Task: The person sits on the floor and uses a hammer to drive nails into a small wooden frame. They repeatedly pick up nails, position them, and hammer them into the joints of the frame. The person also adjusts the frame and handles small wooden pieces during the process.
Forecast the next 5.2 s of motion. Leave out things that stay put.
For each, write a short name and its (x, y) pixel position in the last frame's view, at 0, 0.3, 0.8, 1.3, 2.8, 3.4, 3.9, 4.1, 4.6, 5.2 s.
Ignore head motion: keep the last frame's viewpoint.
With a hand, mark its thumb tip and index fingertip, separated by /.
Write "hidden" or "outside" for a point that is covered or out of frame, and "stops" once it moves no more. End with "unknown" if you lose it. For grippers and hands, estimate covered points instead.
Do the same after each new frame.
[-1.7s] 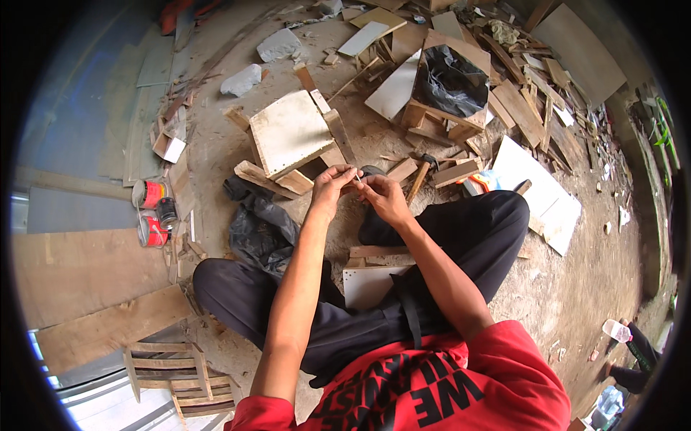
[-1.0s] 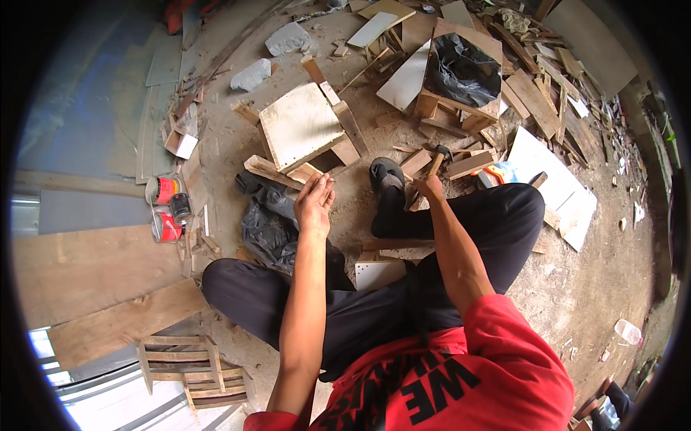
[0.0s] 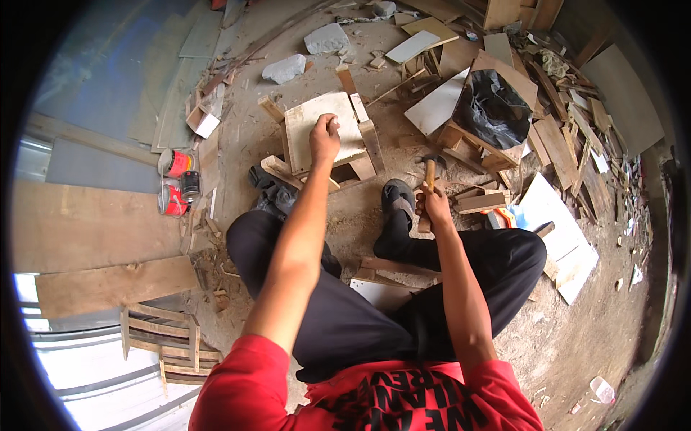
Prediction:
claw hammer with wooden handle: (430, 183) (452, 143) (444, 162) (388, 174) (443, 208) (440, 197) (468, 187) (458, 182) (443, 179) (484, 187)
long metal nail: hidden hidden hidden hidden hidden hidden (385, 166) (397, 177) (369, 185) (406, 156)
left hand: (334, 120)/(333, 118) (345, 123)/(343, 118) (341, 126)/(341, 118) (333, 122)/(332, 118) (322, 116)/(321, 113) (324, 132)/(325, 128) (376, 159)/(373, 160) (391, 173)/(387, 172) (372, 187)/(371, 183) (410, 159)/(411, 158)
right hand: (426, 183)/(421, 191) (447, 154)/(437, 154) (426, 166)/(417, 173) (398, 180)/(389, 188) (437, 207)/(433, 214) (428, 193)/(429, 205) (445, 181)/(443, 190) (430, 183)/(428, 192) (418, 182)/(415, 192) (467, 183)/(455, 189)

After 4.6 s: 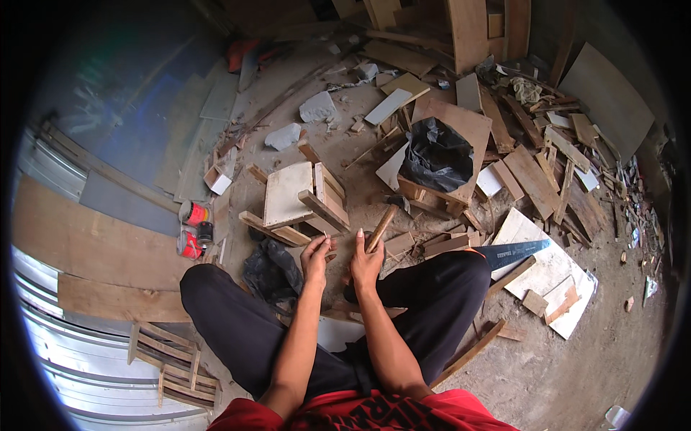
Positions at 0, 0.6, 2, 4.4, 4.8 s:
claw hammer with wooden handle: (380, 227) (420, 229) (455, 234) (444, 227) (444, 224)
long metal nail: (326, 237) (347, 211) hidden (437, 181) (439, 175)
black plastic bag: (437, 155) (437, 155) (438, 158) (439, 119) (439, 119)
left hand: (327, 239)/(329, 235) (350, 213)/(354, 212) (424, 166)/(427, 150) (430, 180)/(431, 177) (433, 174)/(432, 171)
right hand: (361, 232)/(364, 240) (408, 228)/(400, 235) (444, 233)/(440, 237) (424, 227)/(425, 233) (425, 225)/(426, 231)

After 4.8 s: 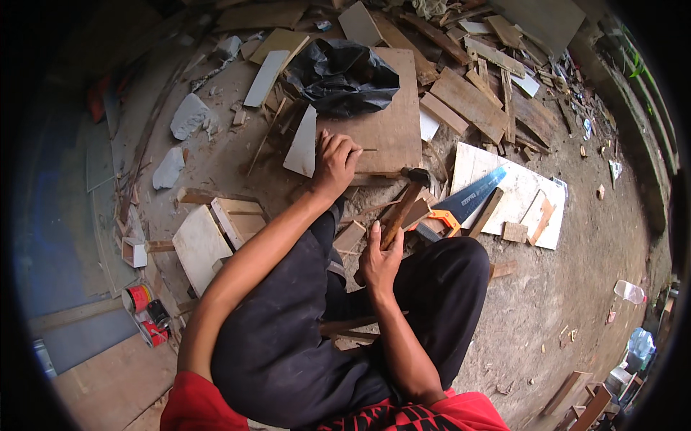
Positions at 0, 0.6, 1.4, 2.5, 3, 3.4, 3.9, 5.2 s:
claw hammer with wooden handle: (399, 211) (377, 188) (377, 192) (371, 190) (379, 186) (379, 191) (393, 185) (382, 186)
left hand: (358, 151)/(356, 148) (357, 154)/(356, 151) (351, 168)/(355, 155) stops
right hand: (377, 224)/(380, 226) (366, 211)/(371, 207) (367, 216)/(374, 211) (364, 219)/(372, 209) (372, 212)/(376, 208) (373, 216)/(375, 219) (376, 216)/(378, 214) (376, 213)/(381, 217)

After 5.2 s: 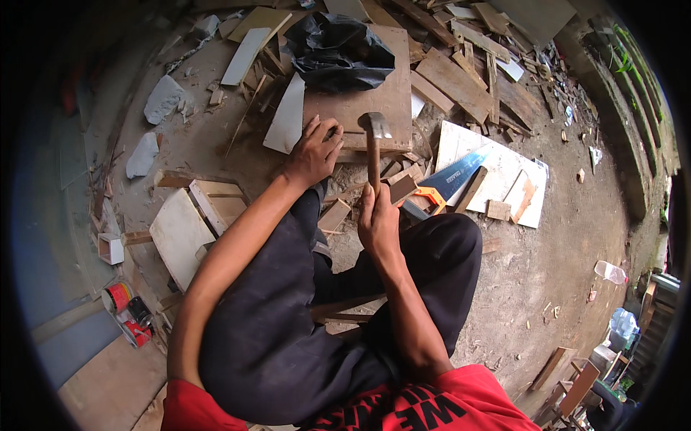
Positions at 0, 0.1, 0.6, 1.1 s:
claw hammer with wooden handle: (374, 162) (373, 162) (414, 175) (395, 181)
long metal nail: (352, 133) (352, 133) (347, 126) (248, 251)
left hand: (340, 144)/(344, 129) (341, 143)/(345, 129) (334, 132)/(333, 127) (231, 258)/(219, 234)
right hand: (368, 189)/(372, 194) (369, 183)/(373, 190) (401, 193)/(394, 205) (373, 194)/(381, 201)

